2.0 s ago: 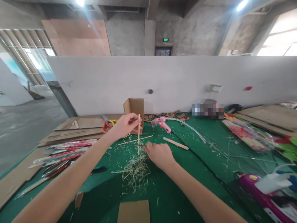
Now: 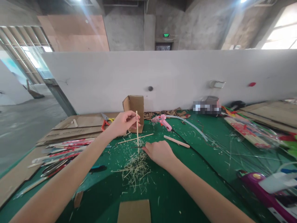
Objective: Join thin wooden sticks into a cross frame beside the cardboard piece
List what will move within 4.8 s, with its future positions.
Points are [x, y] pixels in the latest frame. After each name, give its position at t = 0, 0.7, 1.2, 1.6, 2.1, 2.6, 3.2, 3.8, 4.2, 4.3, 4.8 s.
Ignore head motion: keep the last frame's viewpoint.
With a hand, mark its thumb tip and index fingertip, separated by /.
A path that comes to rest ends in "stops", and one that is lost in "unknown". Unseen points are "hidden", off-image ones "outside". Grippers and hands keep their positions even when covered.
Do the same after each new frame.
small dark-handled knife: [142, 147] [143, 151] [142, 141] [143, 143] [142, 152] [142, 147] [142, 144] [142, 145] [142, 144] [142, 140] [142, 152]

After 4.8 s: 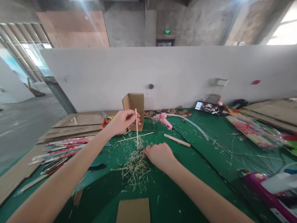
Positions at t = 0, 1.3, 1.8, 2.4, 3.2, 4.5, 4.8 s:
small dark-handled knife: [142, 151] [143, 144] [145, 148] [144, 141] [142, 149] [146, 141] [146, 139]
left hand: [138, 117]/[140, 119] [138, 118]/[141, 109] [137, 118]/[138, 110] [138, 118]/[137, 110] [139, 118]/[138, 111] [138, 126]/[139, 125] [138, 137]/[139, 134]
right hand: [144, 147]/[150, 148] [147, 144]/[152, 145] [147, 144]/[153, 145] [146, 144]/[151, 145] [145, 147]/[151, 149] [149, 142]/[153, 146] [150, 141]/[154, 146]

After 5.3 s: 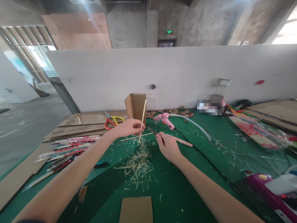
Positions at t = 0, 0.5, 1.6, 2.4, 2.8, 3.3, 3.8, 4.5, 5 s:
small dark-handled knife: [155, 133] [155, 139] [147, 143] [147, 140] [147, 142] [146, 141] [148, 135] [146, 136] [146, 144]
right hand: [157, 136]/[158, 142] [154, 139]/[159, 143] [149, 143]/[157, 146] [149, 140]/[156, 142] [149, 142]/[156, 144] [149, 141]/[156, 144] [150, 136]/[156, 139] [149, 138]/[155, 140] [148, 141]/[155, 144]

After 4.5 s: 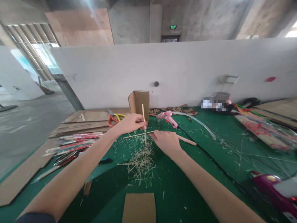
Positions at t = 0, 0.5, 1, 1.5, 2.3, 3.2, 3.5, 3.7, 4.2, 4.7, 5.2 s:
small dark-handled knife: [149, 133] [149, 141] [149, 142] [151, 136] [151, 139] [150, 142] [150, 137] [150, 145] stops
right hand: [152, 135]/[158, 138] [151, 139]/[158, 141] [151, 140]/[158, 142] [154, 137]/[160, 140] [153, 138]/[159, 142] [153, 141]/[160, 143] [153, 137]/[160, 140] [152, 143]/[160, 145] stops

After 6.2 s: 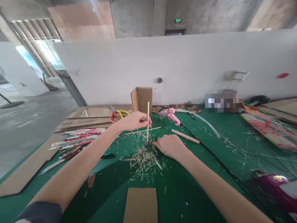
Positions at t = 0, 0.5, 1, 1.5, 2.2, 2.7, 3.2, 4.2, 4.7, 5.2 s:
thin wooden stick: [148, 121] [147, 122] [146, 121] [147, 120] [146, 119] [155, 125] [153, 130] [152, 124] [148, 124] [147, 124]
small dark-handled knife: [152, 142] [153, 137] [153, 134] [151, 134] [158, 135] [167, 126] [163, 126] [157, 123] [157, 120] [151, 132]
left hand: [148, 124]/[152, 125] [148, 123]/[151, 125] [147, 123]/[150, 125] [146, 123]/[150, 125] [148, 124]/[149, 126] [150, 131]/[150, 132] [155, 134]/[153, 136] [150, 112]/[156, 106] [148, 114]/[151, 105] [148, 111]/[151, 106]
right hand: [154, 142]/[162, 145] [155, 137]/[162, 140] [155, 135]/[163, 139] [153, 134]/[160, 137] [158, 135]/[163, 141] [166, 127]/[165, 128] [162, 129]/[162, 125] [152, 126]/[151, 129] [159, 125]/[155, 130] [153, 133]/[158, 136]

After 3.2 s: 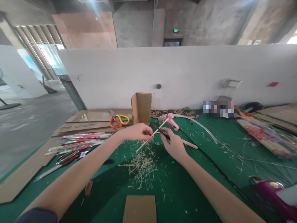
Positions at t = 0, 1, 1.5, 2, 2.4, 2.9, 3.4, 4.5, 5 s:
thin wooden stick: [152, 135] [151, 130] [148, 130] [147, 130] [147, 129] [147, 129] [146, 127] stops
small dark-handled knife: [162, 131] [156, 129] [156, 125] [151, 138] [150, 142] [150, 142] [152, 138] [150, 138] [148, 141]
left hand: [154, 139]/[153, 142] [150, 118]/[155, 112] [148, 119]/[151, 111] [148, 117]/[151, 112] [148, 117]/[150, 112] [148, 116]/[150, 112] [146, 114]/[148, 109] stops
right hand: [162, 134]/[161, 130] [151, 131]/[150, 134] [158, 131]/[154, 135] [153, 139]/[157, 141] [152, 142]/[157, 144] [152, 143]/[157, 145] [154, 139]/[160, 142] [152, 141]/[158, 144] [151, 142]/[157, 145]

